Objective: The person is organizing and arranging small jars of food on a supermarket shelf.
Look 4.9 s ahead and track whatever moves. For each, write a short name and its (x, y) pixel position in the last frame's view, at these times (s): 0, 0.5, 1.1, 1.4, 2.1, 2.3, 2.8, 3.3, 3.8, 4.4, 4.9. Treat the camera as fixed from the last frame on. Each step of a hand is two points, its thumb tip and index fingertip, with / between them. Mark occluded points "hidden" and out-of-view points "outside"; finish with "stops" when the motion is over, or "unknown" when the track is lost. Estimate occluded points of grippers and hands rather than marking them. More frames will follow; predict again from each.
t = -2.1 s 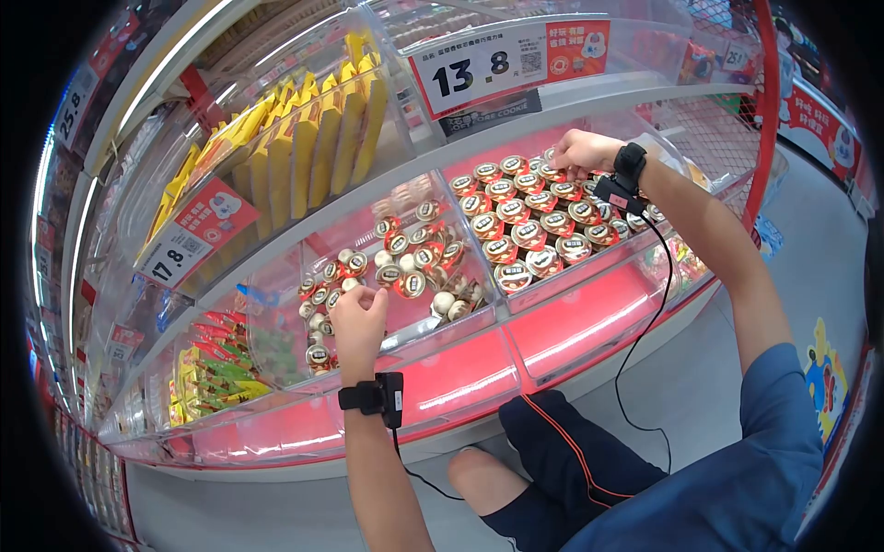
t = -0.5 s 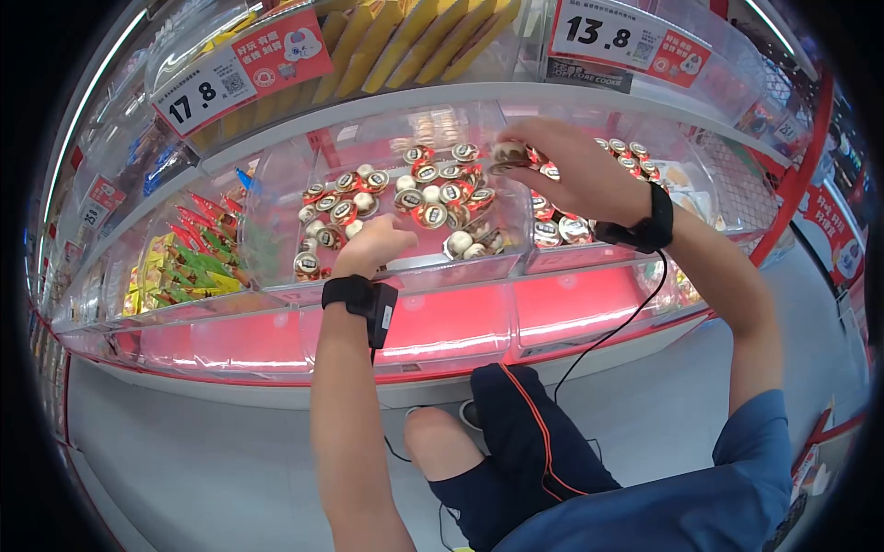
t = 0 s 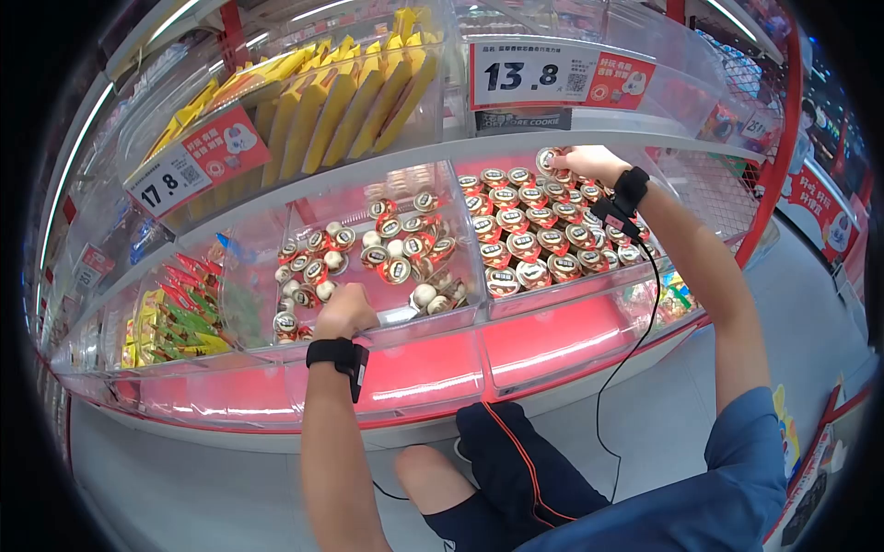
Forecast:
left hand: (366, 320)/(362, 311) (373, 324)/(366, 313) (374, 322)/(366, 312) (376, 322)/(368, 315) (397, 327)/(393, 317) (398, 327)/(391, 317) (389, 312)/(367, 302) (374, 282)/(375, 283) (374, 270)/(360, 264) (270, 258)/(301, 228) (295, 243)/(319, 226)
right hand: (549, 163)/(557, 164) (546, 157)/(551, 164) (538, 164)/(548, 167) (544, 169)/(551, 167) (554, 216)/(552, 211) (458, 271)/(452, 257) (393, 290)/(361, 227) (358, 280)/(341, 260) (346, 241)/(326, 222) (294, 264)/(284, 254) (277, 284)/(261, 266)

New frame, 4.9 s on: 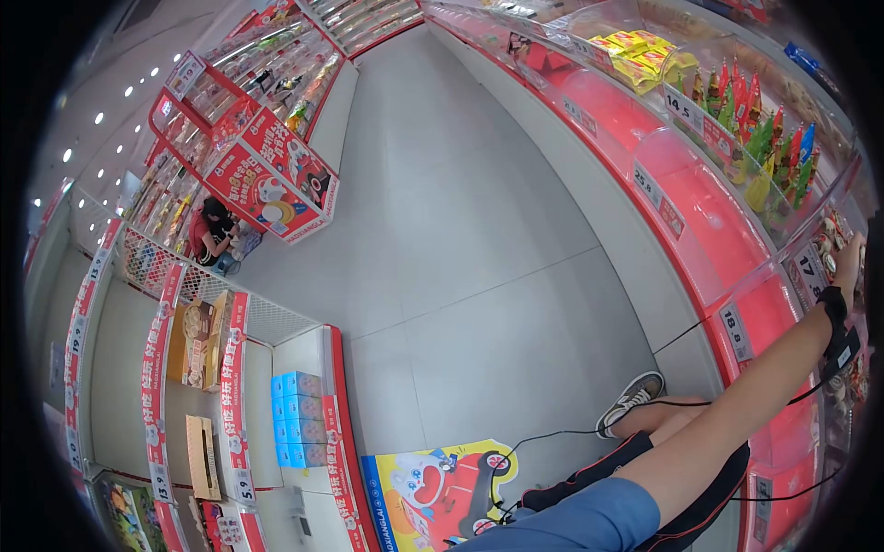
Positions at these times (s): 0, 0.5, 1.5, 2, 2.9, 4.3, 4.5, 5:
handful of small chocolate cups: hidden hidden (849, 265) (849, 266) (849, 266) (863, 280) stops

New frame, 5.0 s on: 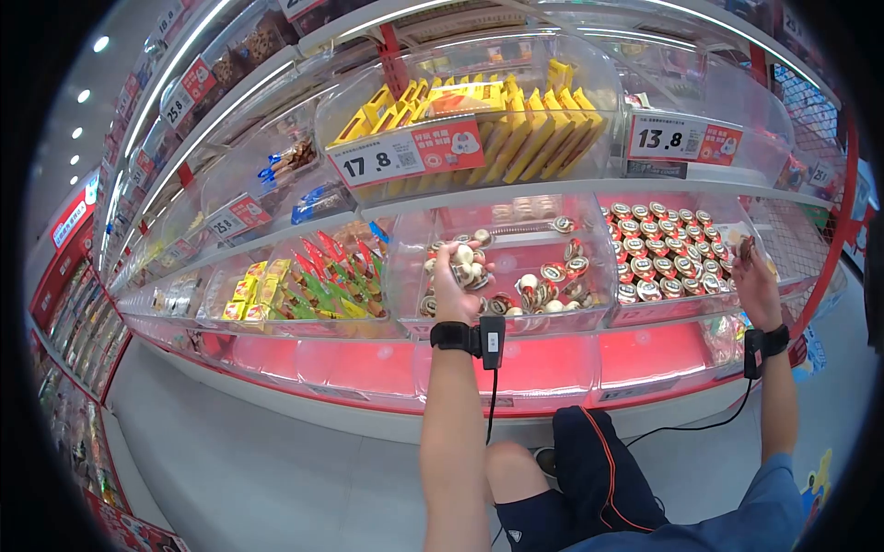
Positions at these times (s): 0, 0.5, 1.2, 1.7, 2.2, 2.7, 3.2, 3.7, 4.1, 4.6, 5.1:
handful of small chocolate cups: (467, 266) (474, 267) (474, 269) (475, 268) (482, 271) (476, 271) (484, 274) stops
small gold-lidded chocolate cup: (746, 250) (730, 231) (701, 262) (703, 262) hidden hidden hidden hidden hidden hidden hidden
small gold-lidded chocolate cup: hidden hidden hidden hidden hidden (509, 266) (723, 240) (699, 226) (697, 238) (693, 244) (692, 245)
left hand: (454, 245)/(476, 244) (463, 245)/(482, 243) (465, 243)/(481, 242) (465, 242)/(485, 243) (475, 244)/(489, 252) (461, 242)/(476, 248) (477, 242)/(486, 256) stops
right hand: (754, 254)/(744, 239) (731, 235)/(729, 232) (700, 259)/(702, 258) (718, 254)/(717, 252) (514, 281)/(504, 272) (513, 264)/(509, 274) (724, 232)/(718, 239) (699, 226)/(697, 230) (696, 235)/(697, 239) (693, 241)/(694, 245) (695, 245)/(694, 241)

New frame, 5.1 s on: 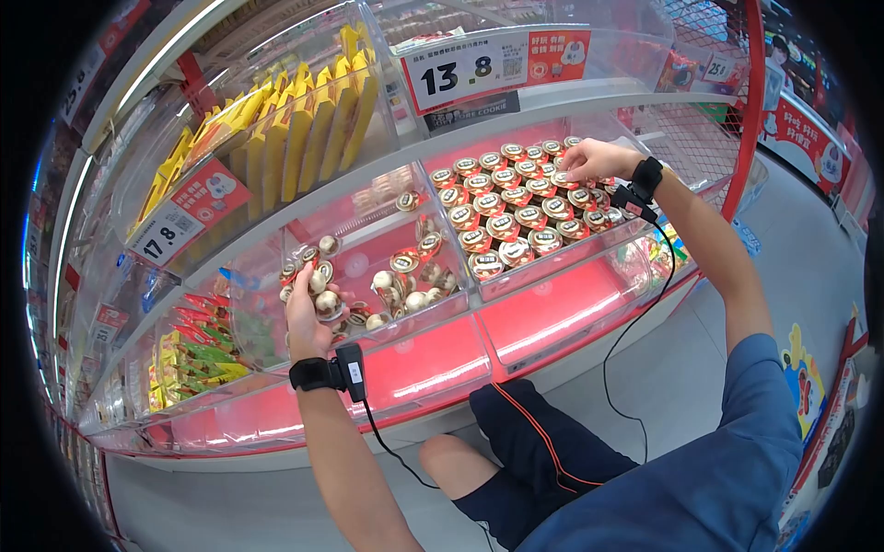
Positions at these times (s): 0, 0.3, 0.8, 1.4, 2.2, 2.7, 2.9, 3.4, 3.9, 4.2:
right hand: (566, 179)/(565, 174) (566, 180)/(564, 172) (573, 177)/(575, 175) (576, 183)/(580, 186) (575, 183)/(579, 185) (579, 182)/(578, 180) (577, 181)/(578, 181) (579, 178)/(580, 178) (405, 276)/(398, 265) (312, 281)/(339, 274)

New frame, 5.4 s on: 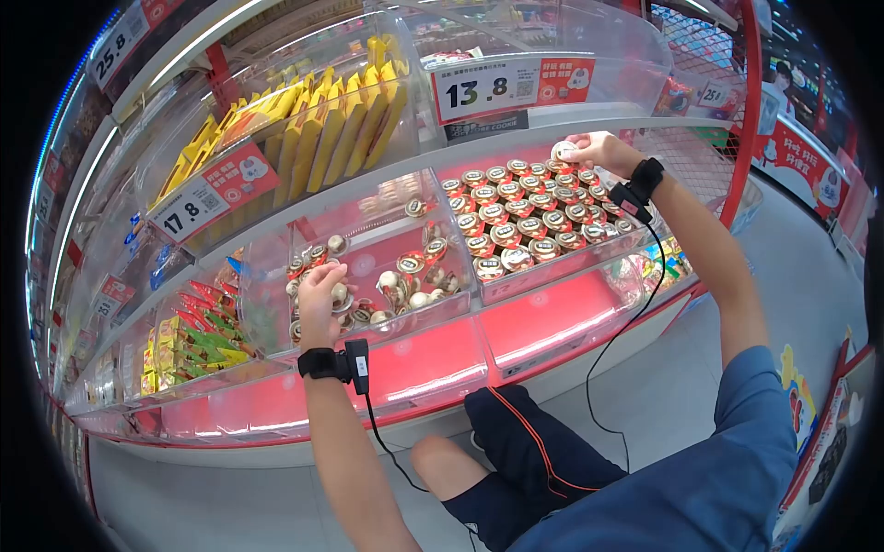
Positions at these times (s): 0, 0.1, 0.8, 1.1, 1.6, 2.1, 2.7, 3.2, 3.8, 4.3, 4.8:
small gold-lidded chocolate cup: (564, 152) (564, 154) (553, 178) (554, 180) (553, 179) hidden hidden hidden hidden hidden hidden
small gold-lidded chocolate cup: hidden hidden hidden hidden hidden (352, 276) (440, 251) (557, 158) (546, 156) (537, 161) (538, 164)
left hand: (341, 265)/(341, 266) (342, 265)/(340, 267) (342, 266)/(343, 268) (341, 266)/(344, 269) (340, 267)/(344, 267) (348, 265)/(352, 270) (361, 280)/(365, 279) (395, 314)/(388, 276) (393, 298)/(383, 277) stops
right hand: (564, 155)/(565, 155) (564, 158)/(566, 158) (553, 176)/(552, 180) (553, 175)/(556, 178) (555, 171)/(562, 175) (399, 277)/(395, 252) (449, 261)/(432, 247) (556, 157)/(557, 154) (543, 147)/(544, 151) (539, 162)/(538, 160) (541, 156)/(537, 157)

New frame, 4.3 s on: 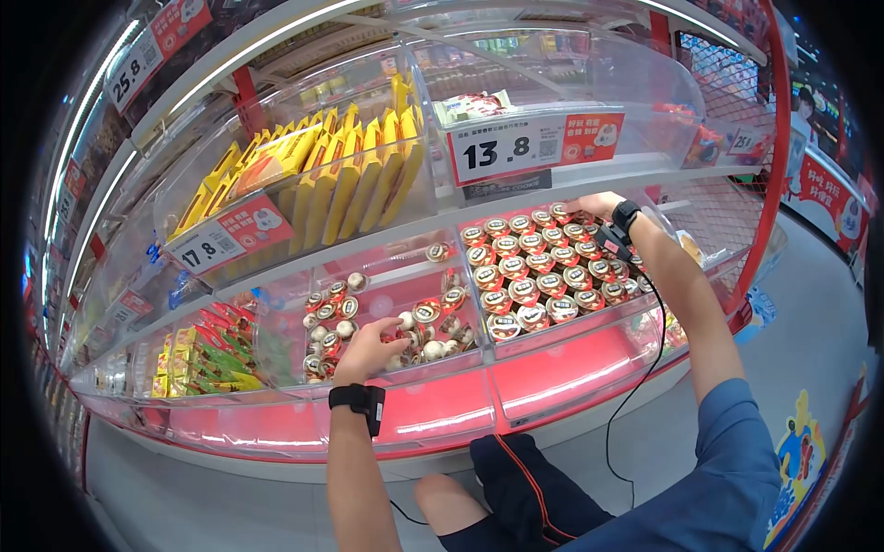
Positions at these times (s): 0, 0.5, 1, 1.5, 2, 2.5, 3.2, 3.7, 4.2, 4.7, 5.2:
small gold-lidded chocolate cup: hidden hidden hidden hidden hidden hidden hidden hidden hidden (490, 279) (647, 255)
left hand: (407, 344)/(398, 321) (406, 344)/(400, 323) (406, 344)/(402, 333) (418, 363)/(406, 333) (426, 372)/(417, 341) (433, 346)/(421, 323) (429, 325)/(426, 316) (430, 317)/(426, 307) (412, 328)/(420, 318) (403, 331)/(410, 337) (402, 331)/(411, 336)
right hand: (564, 211)/(563, 208) (566, 205)/(562, 205) (564, 203)/(556, 200) (562, 258)/(547, 243) (548, 329)/(523, 311) (466, 322)/(456, 311) (421, 356)/(414, 346) (415, 358)/(398, 339) (415, 350)/(391, 318) (485, 303)/(477, 269) (644, 258)/(640, 249)

